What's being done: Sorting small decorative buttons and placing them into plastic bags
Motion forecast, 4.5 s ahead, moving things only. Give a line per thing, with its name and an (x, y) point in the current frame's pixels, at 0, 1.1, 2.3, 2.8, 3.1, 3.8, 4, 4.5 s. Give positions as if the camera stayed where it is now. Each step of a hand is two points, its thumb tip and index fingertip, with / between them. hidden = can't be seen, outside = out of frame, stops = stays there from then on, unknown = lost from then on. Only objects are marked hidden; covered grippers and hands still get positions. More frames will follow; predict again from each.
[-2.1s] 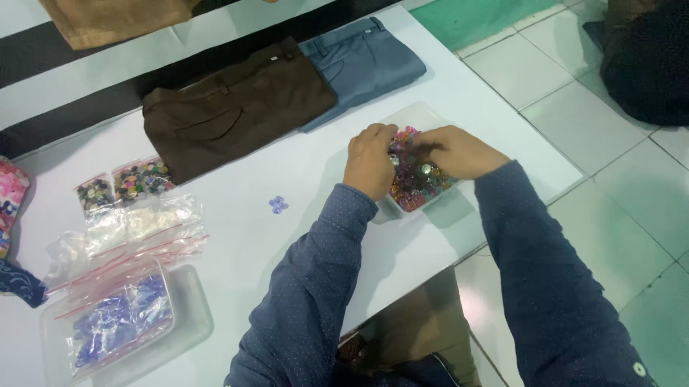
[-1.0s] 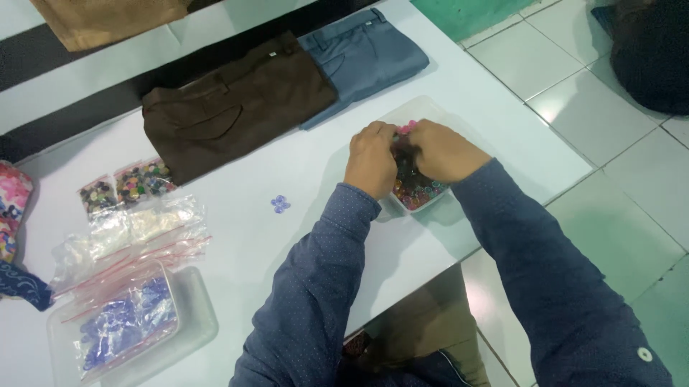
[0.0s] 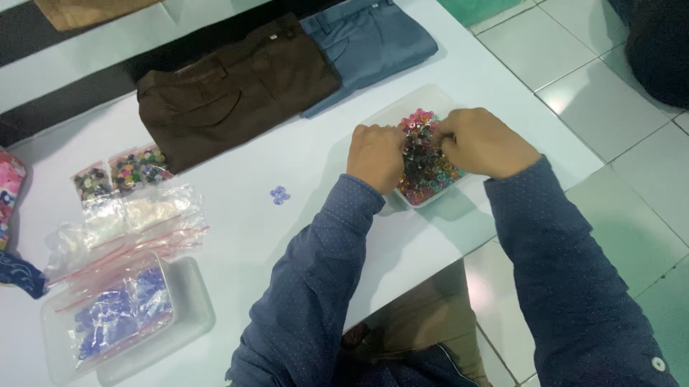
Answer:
left hand: (392, 147)/(398, 155) (392, 146)/(401, 132) (392, 144)/(399, 150) (391, 143)/(399, 146) (390, 145)/(399, 150) (390, 146)/(400, 140) (395, 143)/(405, 132) (411, 135)/(420, 127)
right hand: (447, 140)/(436, 138) (432, 151)/(419, 134) (429, 167)/(424, 162) (439, 136)/(432, 130) (434, 143)/(428, 132) (433, 142)/(421, 126) (433, 134)/(423, 96) (425, 134)/(420, 99)

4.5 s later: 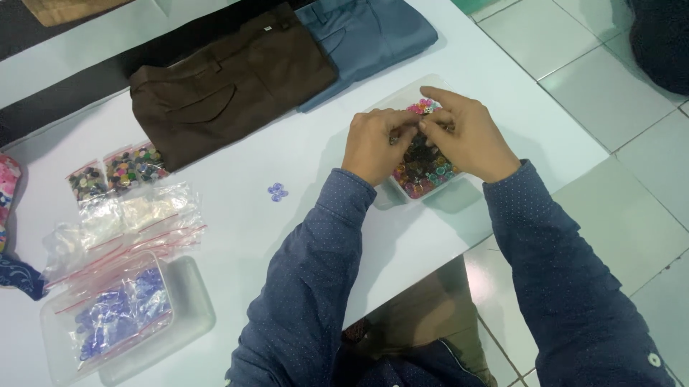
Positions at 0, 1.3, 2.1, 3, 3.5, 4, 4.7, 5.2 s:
small translucent purple button: hidden hidden hidden (293, 190) (284, 198) (284, 202) (286, 199) (289, 199)
left hand: (412, 129)/(421, 120) (405, 133)/(407, 122) (365, 167)/(364, 157) (276, 212)/(273, 203) (274, 212)/(272, 199) (276, 211)/(273, 206) (267, 209)/(268, 201) (275, 204)/(264, 189)
right hand: (426, 127)/(420, 91) (429, 122)/(427, 112) (385, 137)/(379, 129) (288, 196)/(283, 193) (284, 205)/(278, 198) (282, 206)/(278, 199) (289, 204)/(283, 197) (296, 210)/(288, 195)

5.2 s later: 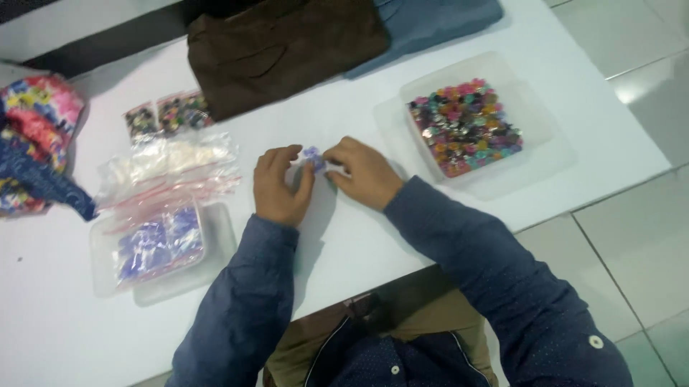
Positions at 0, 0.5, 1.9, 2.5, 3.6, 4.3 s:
left hand: (310, 165)/(301, 149) (383, 177)/(391, 158) (434, 123)/(438, 118) (449, 104)/(452, 90) (310, 185)/(307, 177) (308, 182)/(305, 177)
right hand: (328, 174)/(323, 159) (498, 149)/(496, 134) (474, 118)/(464, 108) (465, 102)/(450, 89) (320, 179)/(317, 167) (316, 178)/(315, 171)

